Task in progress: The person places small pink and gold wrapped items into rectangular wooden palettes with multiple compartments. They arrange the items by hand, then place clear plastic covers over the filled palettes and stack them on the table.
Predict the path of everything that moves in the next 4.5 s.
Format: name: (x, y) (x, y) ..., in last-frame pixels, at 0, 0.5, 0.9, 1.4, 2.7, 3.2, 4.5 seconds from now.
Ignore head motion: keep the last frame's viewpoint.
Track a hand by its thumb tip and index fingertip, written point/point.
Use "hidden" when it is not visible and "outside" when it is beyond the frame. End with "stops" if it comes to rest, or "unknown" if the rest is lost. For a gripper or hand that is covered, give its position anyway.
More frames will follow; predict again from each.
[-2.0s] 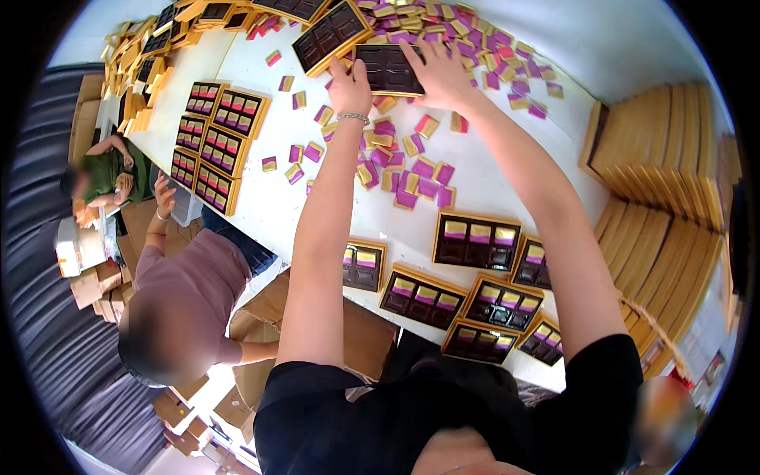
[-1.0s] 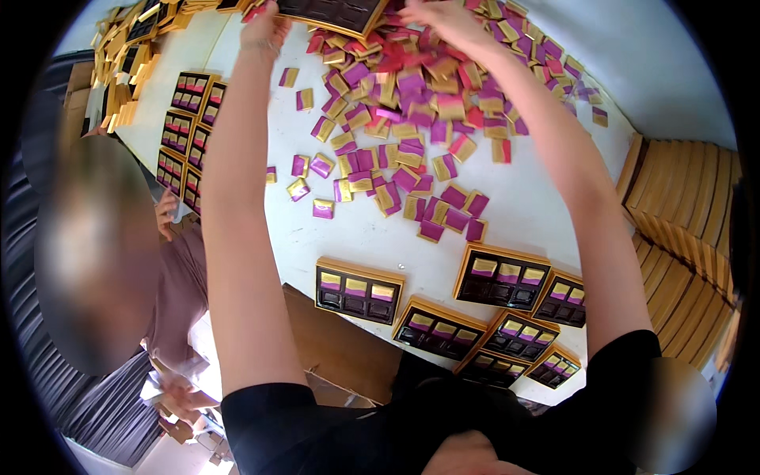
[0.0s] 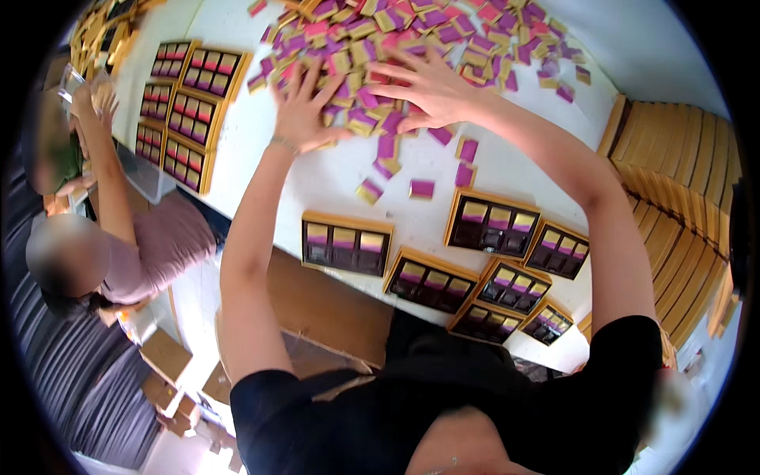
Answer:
empty gold tray with dark compartments: outside outside outside outside outside (291, 43) outside
pile of pink, purple and gold wrapped items: (380, 59) (388, 53) (402, 60) (415, 68) (397, 70) (397, 70) (381, 54)
left hand: (355, 139)/(345, 77) (371, 159)/(386, 114) (351, 136)/(348, 94) (332, 22)/(272, 8) outside (242, 20)/(251, 17) (567, 95)/(572, 70)
right hand: (405, 115)/(384, 78) (420, 1)/outside outside outside outside outside (624, 136)/(626, 135)

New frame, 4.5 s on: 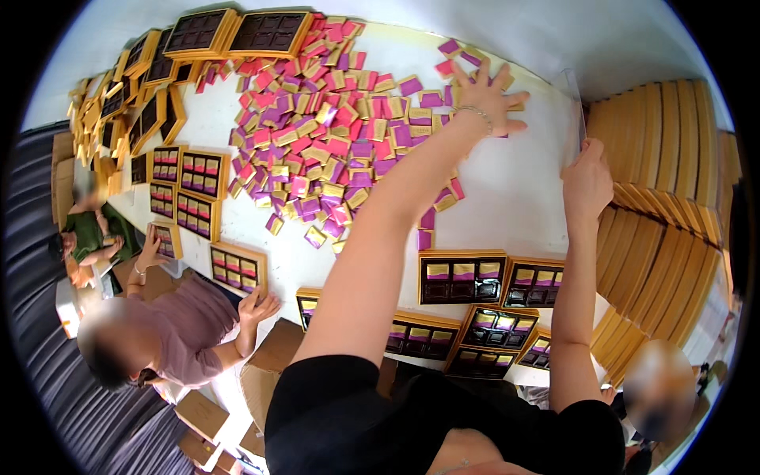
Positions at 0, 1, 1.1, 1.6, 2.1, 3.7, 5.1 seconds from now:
empty gold tray with dark compartments: (271, 33) (242, 42) (218, 60) (271, 50) (271, 50) hidden hidden
clear plastic cover: (574, 113) hidden hidden hidden (537, 118) stops
pile of pink, purple and gold wrapped items: (332, 137) (340, 141) (320, 152) (345, 149) (342, 155) (342, 213) (342, 213)
left hand: (515, 120)/(516, 91) (200, 12)/(225, 2) (186, 54)/(200, 33) (231, 60)/(209, 58) (247, 73)/(231, 66) (287, 261)/(288, 232) (307, 286)/(305, 266)
right hand: (579, 145)/(582, 142) (311, 15)/(319, 10) (288, 23)/(291, 28) (253, 25)/(252, 23) (263, 43)/(276, 27) (326, 196)/(300, 167) (365, 257)/(358, 246)

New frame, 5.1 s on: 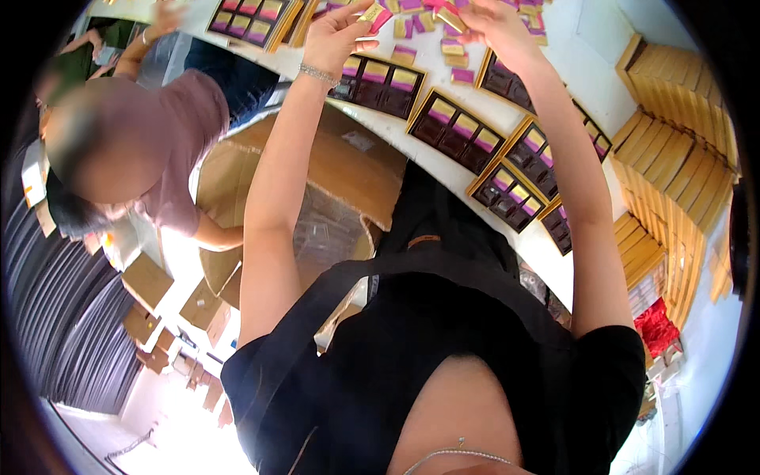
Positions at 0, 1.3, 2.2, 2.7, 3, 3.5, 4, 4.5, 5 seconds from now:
pink and gold wrapped item: (375, 17) (351, 92) stops
pink and gold wrapped item: (449, 17) (373, 102) stops
pink and gold wrapped item: hidden hidden (437, 117) (428, 135) stops
pink and gold wrapped item: hidden hidden hidden hidden hidden hidden (489, 158) (472, 158) (481, 165)
left hand: (366, 26)/(371, 10) (352, 99)/(342, 55) (381, 97)/(386, 84) (389, 133)/(406, 103) (396, 131)/(407, 90) outside outside outside outside
right hand: (454, 13)/(446, 6) (410, 73)/(407, 57) (445, 110)/(441, 97) (425, 158)/(433, 137) (422, 157)/(432, 127) (440, 23)/(438, 7) (499, 155)/(504, 145) (472, 176)/(479, 159) (483, 174)/(486, 167)

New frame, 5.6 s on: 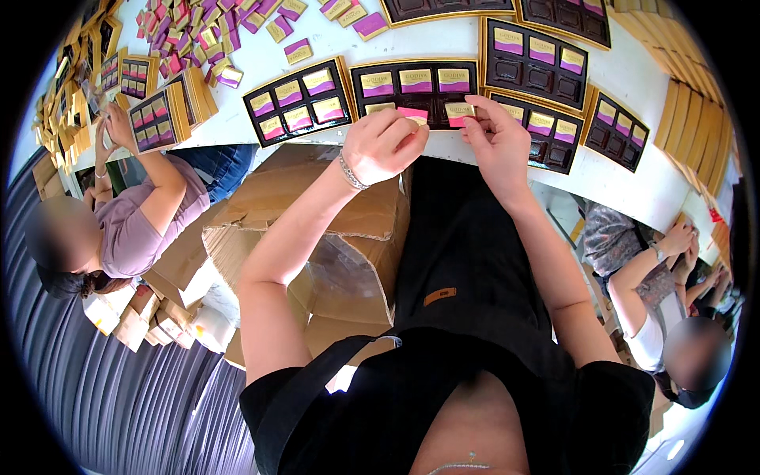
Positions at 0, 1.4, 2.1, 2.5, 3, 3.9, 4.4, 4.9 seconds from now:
pink and gold wrapped item: hidden hidden (518, 94) (509, 74) stops
pink and gold wrapped item: hidden hidden hidden hidden hidden outside (480, 31) (542, 80)
pink and gold wrapped item: hidden hidden hidden hidden hidden outside (566, 15) (563, 86)
left hand: (410, 135)/(420, 134) (279, 1)/outside (460, 105)/(462, 97) outside outside outside (466, 16)/(464, 4) (521, 71)/(510, 49)
right hand: (466, 121)/(468, 100) (442, 160)/(425, 107) (524, 98)/(528, 91) (490, 109)/(506, 68) outside outside outside (568, 91)/(575, 81)

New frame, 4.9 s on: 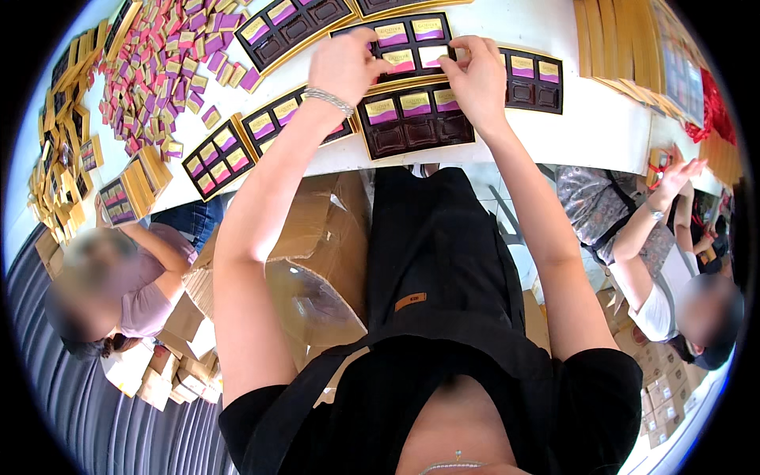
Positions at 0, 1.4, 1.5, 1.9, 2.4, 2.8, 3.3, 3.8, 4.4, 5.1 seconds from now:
pink and gold wrapped item: hidden hidden (161, 34) (212, 26) (308, 28) (307, 29) hidden hidden (295, 33) (295, 33)
pink and gold wrapped item: hidden hidden outside outside (345, 9) (332, 17) (345, 15) (328, 14) stops
pink and gold wrapped item: hidden hidden hidden hidden hidden hidden hidden hidden (173, 29) (185, 6)
pink and gold wrapped item: hidden hidden hidden hidden hidden hidden hidden hidden (172, 13) outside
left hand: (388, 62)/(374, 48) (213, 26)/(205, 18) (178, 27)/(170, 27) (187, 1)/outside (302, 30)/(298, 23) (287, 62)/(301, 31) (346, 27)/outside (335, 55)/(322, 1) (182, 32)/(165, 25) (192, 7)/outside
right hand: (448, 60)/(452, 47) outside outside outside (343, 3)/outside (340, 40)/(334, 16) (369, 5)/(366, 3) (400, 31)/outside (183, 6)/(175, 10) outside

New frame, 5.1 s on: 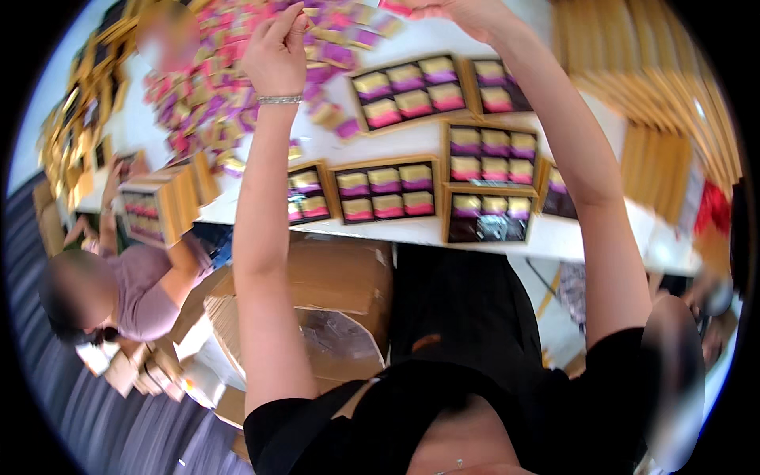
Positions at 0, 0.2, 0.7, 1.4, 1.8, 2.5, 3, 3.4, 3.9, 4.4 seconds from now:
pink and gold wrapped item: (303, 17) (496, 71) (524, 98) (524, 103) hidden hidden hidden hidden hidden hidden
pink and gold wrapped item: (395, 7) (553, 78) (536, 94) hidden hidden hidden hidden hidden hidden hidden
pink and gold wrapped item: hidden hidden hidden hidden (258, 46) (311, 97) (464, 229) (458, 223) (464, 228) (464, 228)
pink and gold wrapped item: hidden hidden hidden hidden (335, 20) (430, 129) (494, 234) (483, 223) (489, 228) (489, 228)
left hand: (307, 21)/(306, 10) (484, 69)/(493, 59) (496, 133)/(514, 99) (305, 48)/(301, 28) (257, 46)/(248, 35) (317, 70)/(316, 54) (463, 233)/(468, 222) (443, 244)/(464, 227) (433, 238)/(452, 220) (229, 62)/(219, 48)
right hand: outside (552, 69)/(544, 58) (543, 113)/(535, 88) (458, 36)/(445, 26) (342, 22)/(331, 17) (339, 15)/(345, 16) (492, 237)/(500, 227) (472, 253)/(483, 229) (490, 240)/(511, 216) (318, 23)/(301, 19)

